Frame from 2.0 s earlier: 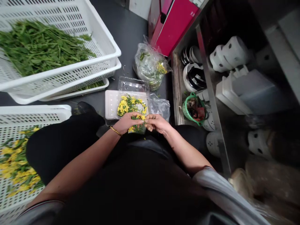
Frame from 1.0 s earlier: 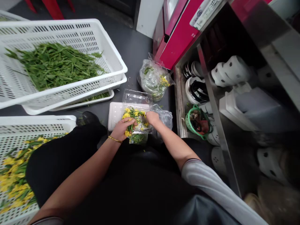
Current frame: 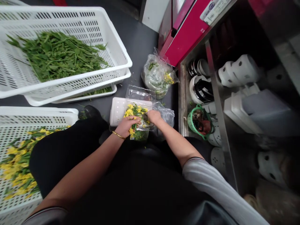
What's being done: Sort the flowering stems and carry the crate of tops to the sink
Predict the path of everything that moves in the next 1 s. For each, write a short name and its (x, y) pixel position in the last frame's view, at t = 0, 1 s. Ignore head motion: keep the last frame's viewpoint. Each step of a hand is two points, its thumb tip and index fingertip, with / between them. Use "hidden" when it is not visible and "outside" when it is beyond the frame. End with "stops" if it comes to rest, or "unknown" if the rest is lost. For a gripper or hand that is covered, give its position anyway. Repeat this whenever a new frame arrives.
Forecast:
left hand: (142, 120)/(140, 120) (133, 113)/(132, 117)

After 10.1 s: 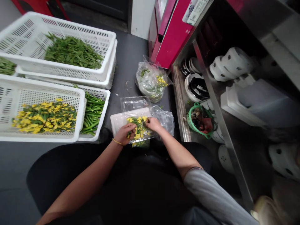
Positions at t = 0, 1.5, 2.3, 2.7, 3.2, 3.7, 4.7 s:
bunch of yellow flowering stems: (130, 133) (135, 135) (141, 140) (134, 132) (116, 132) (112, 127) hidden
left hand: (136, 125)/(135, 127) (141, 131)/(137, 131) (145, 140)/(144, 138) (137, 127)/(136, 128) (126, 131)/(123, 132) (121, 125)/(119, 123) unknown

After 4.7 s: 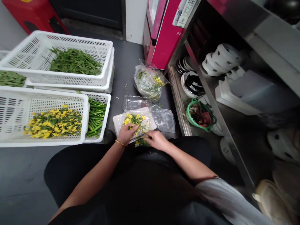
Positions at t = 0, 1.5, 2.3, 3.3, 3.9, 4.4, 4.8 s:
bunch of yellow flowering stems: hidden (140, 133) (130, 132) (134, 140) (136, 132) (145, 147) (125, 136)
right hand: (146, 138)/(147, 140) (147, 136)/(146, 137) (146, 126)/(146, 126) (143, 122)/(142, 122) (141, 133)/(143, 134) (146, 142)/(152, 143) (152, 150)/(155, 148)

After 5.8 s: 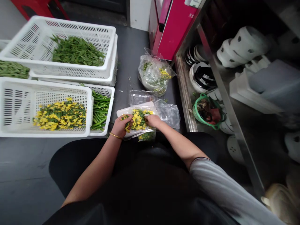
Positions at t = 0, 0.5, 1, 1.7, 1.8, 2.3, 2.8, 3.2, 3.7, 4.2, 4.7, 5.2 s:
bunch of yellow flowering stems: (127, 122) (132, 125) (134, 126) (128, 123) (131, 125) (138, 132) (139, 134) (142, 138) (102, 129) (55, 118) hidden hidden
small bunch of yellow flowering stems: hidden hidden hidden hidden hidden hidden hidden hidden hidden hidden (153, 111) (142, 129)
left hand: (133, 117)/(132, 116) (138, 119)/(136, 120) (141, 121)/(137, 121) (136, 119)/(134, 118) (140, 121)/(138, 122) (145, 123)/(144, 124) (143, 123)/(145, 124) (149, 131)/(147, 129) unknown
right hand: (146, 123)/(145, 121) (145, 123)/(146, 121) (140, 127)/(143, 130) (149, 122)/(149, 122) (151, 122)/(152, 122) (146, 127)/(147, 129) (147, 140)/(147, 139) (149, 128)/(152, 134) (158, 150)/(158, 149) (134, 118)/(138, 115) (152, 112)/(152, 112) (148, 121)/(148, 122)

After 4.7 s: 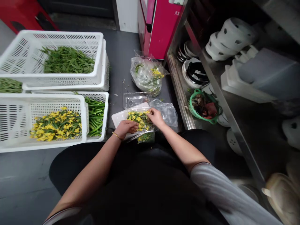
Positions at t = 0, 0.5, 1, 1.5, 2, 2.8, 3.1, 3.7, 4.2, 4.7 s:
small bunch of yellow flowering stems: (147, 112) (136, 132) (141, 135) (145, 142) (145, 141) (120, 126) (115, 122) (121, 121) (130, 126) (122, 126)
left hand: (138, 123)/(137, 125) (140, 127)/(140, 128) (145, 136)/(140, 139) (145, 145)/(142, 149) (145, 143)/(143, 146) (121, 133)/(126, 130) (121, 118)/(119, 122) (129, 119)/(127, 120) (137, 126)/(137, 124) (127, 122)/(126, 122)
right hand: (146, 114)/(146, 113) (141, 123)/(142, 124) (148, 135)/(148, 131) (143, 138)/(145, 140) (142, 138)/(143, 138) (145, 133)/(144, 131) (133, 114)/(135, 114) (135, 116)/(136, 117) (135, 121)/(138, 122) (142, 123)/(143, 121)

